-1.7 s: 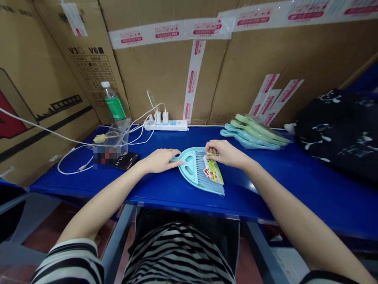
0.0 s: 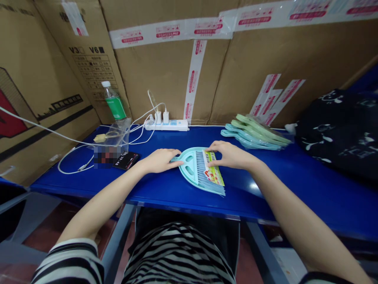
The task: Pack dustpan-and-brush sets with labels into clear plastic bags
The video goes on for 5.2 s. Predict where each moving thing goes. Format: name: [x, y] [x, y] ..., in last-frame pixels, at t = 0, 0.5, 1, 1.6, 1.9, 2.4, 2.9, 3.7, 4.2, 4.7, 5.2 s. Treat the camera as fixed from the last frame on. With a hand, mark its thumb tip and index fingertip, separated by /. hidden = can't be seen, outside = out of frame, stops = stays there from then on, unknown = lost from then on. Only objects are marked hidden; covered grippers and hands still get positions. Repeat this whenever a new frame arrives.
colorful paper label: [213, 168] [212, 169] [212, 169] [211, 169] [211, 168] [210, 163] [211, 161] [211, 160] [211, 161] [212, 165] [213, 167]
right hand: [204, 166]/[201, 155] [205, 165]/[201, 154] [205, 171]/[200, 156] [205, 175]/[197, 157] [205, 171]/[199, 158] [205, 162]/[203, 159] [207, 157]/[206, 159] [207, 156]/[206, 156] [207, 161]/[201, 152] [206, 168]/[199, 154] [205, 169]/[199, 157]

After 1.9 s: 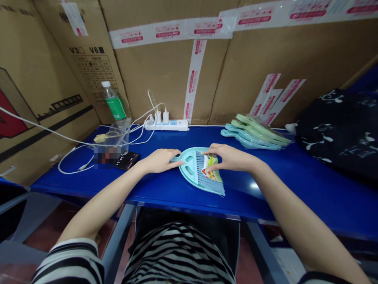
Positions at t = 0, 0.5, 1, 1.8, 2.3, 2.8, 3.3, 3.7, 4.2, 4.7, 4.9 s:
colorful paper label: [211, 168] [210, 163] [211, 161] [211, 160] [211, 161] [212, 165] [212, 167] stops
right hand: [205, 171]/[199, 158] [205, 162]/[203, 159] [207, 157]/[206, 159] [207, 156]/[206, 156] [207, 161]/[201, 152] [206, 168]/[199, 154] [205, 169]/[199, 157] [204, 161]/[198, 153] [204, 159]/[200, 154] stops

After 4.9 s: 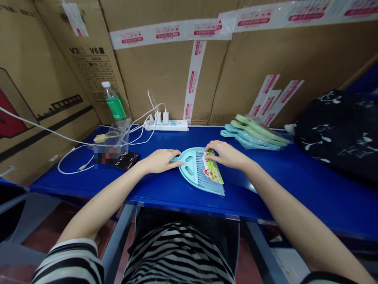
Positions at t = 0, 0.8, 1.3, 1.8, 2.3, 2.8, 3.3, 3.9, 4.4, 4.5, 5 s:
colorful paper label: [213, 169] [214, 170] [214, 170] [214, 167] [213, 166] [213, 171] [211, 162] [211, 151] [211, 158] stops
right hand: [204, 156]/[204, 157] [207, 158]/[212, 156] [207, 159]/[213, 157] [206, 157]/[208, 156] [206, 157]/[202, 147] [209, 178]/[199, 158] [207, 161]/[206, 160] [209, 151]/[209, 154] [207, 163]/[211, 164] [207, 164]/[212, 166] [208, 166]/[216, 167]

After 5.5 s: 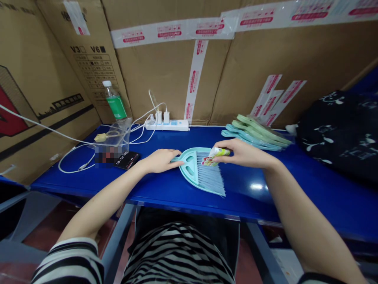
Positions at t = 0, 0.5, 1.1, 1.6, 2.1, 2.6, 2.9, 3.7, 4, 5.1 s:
light blue dustpan-and-brush set: [198, 169] [197, 168] [197, 168] [198, 169] [198, 169] [197, 168] [198, 169] [197, 168] [201, 163] [203, 162]
colorful paper label: [215, 155] [211, 150] [215, 159] [212, 163] [212, 165] [212, 171] [213, 171] [213, 171] [216, 166] [215, 166]
clear plastic bag: [117, 138] [117, 138] [117, 138] [117, 138] [117, 138] [117, 138] [117, 138] [134, 143] [142, 145] [149, 146]
right hand: [209, 160]/[212, 160] [208, 155]/[200, 142] [214, 161]/[201, 147] [215, 172]/[197, 153] [209, 171]/[201, 150] [208, 172]/[201, 154] [206, 168]/[199, 151] [209, 148]/[204, 153] [212, 144]/[205, 148] [208, 152]/[203, 145]

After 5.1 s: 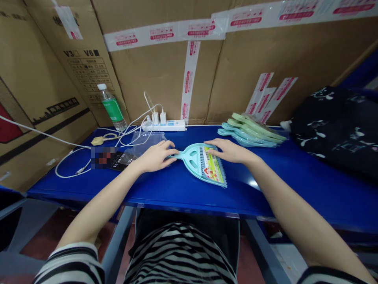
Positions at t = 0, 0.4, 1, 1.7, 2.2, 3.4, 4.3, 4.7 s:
light blue dustpan-and-brush set: [200, 162] [199, 162] [205, 159] [199, 162] [197, 164] [189, 163] [188, 161] [188, 160]
colorful paper label: [212, 165] [210, 164] [215, 161] [207, 165] [204, 165] [198, 166] [196, 163] [195, 161]
clear plastic bag: [146, 148] [147, 148] [151, 149] [159, 151] [166, 153] [174, 162] stops
left hand: [174, 158]/[177, 154] [171, 158]/[169, 157] [162, 152]/[159, 146] [163, 153]/[169, 145] [172, 156]/[180, 150] [159, 151]/[166, 143] [156, 150]/[164, 143] [156, 151]/[162, 140]
right hand: [205, 151]/[200, 145] [208, 143]/[201, 144] [215, 139]/[208, 145] [212, 142]/[205, 148] [210, 143]/[204, 149] [206, 144]/[198, 150] [204, 139]/[197, 144] [202, 142]/[199, 143]

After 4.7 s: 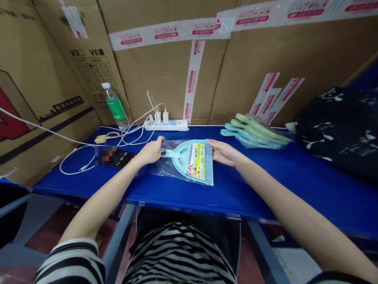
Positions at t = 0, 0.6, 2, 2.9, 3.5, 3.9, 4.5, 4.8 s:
light blue dustpan-and-brush set: [190, 159] [188, 157] [181, 154] [182, 156] [184, 156] [185, 158] stops
colorful paper label: [197, 161] [198, 159] [189, 155] [189, 156] [190, 159] [190, 161] stops
clear plastic bag: [178, 160] [182, 159] [189, 158] [192, 159] [193, 162] [192, 165] [190, 168] [192, 168]
left hand: [158, 150]/[165, 140] [156, 148]/[162, 139] [149, 144]/[154, 137] [176, 159]/[177, 161] [172, 154]/[173, 156] [169, 151]/[163, 156] [170, 150]/[167, 153] [185, 182]/[179, 174]
right hand: [204, 142]/[202, 143] [201, 149]/[198, 138] [209, 155]/[200, 141] [211, 151]/[201, 141] [217, 154]/[209, 149] [212, 151]/[207, 151] [214, 159]/[208, 156] [205, 156]/[207, 155]

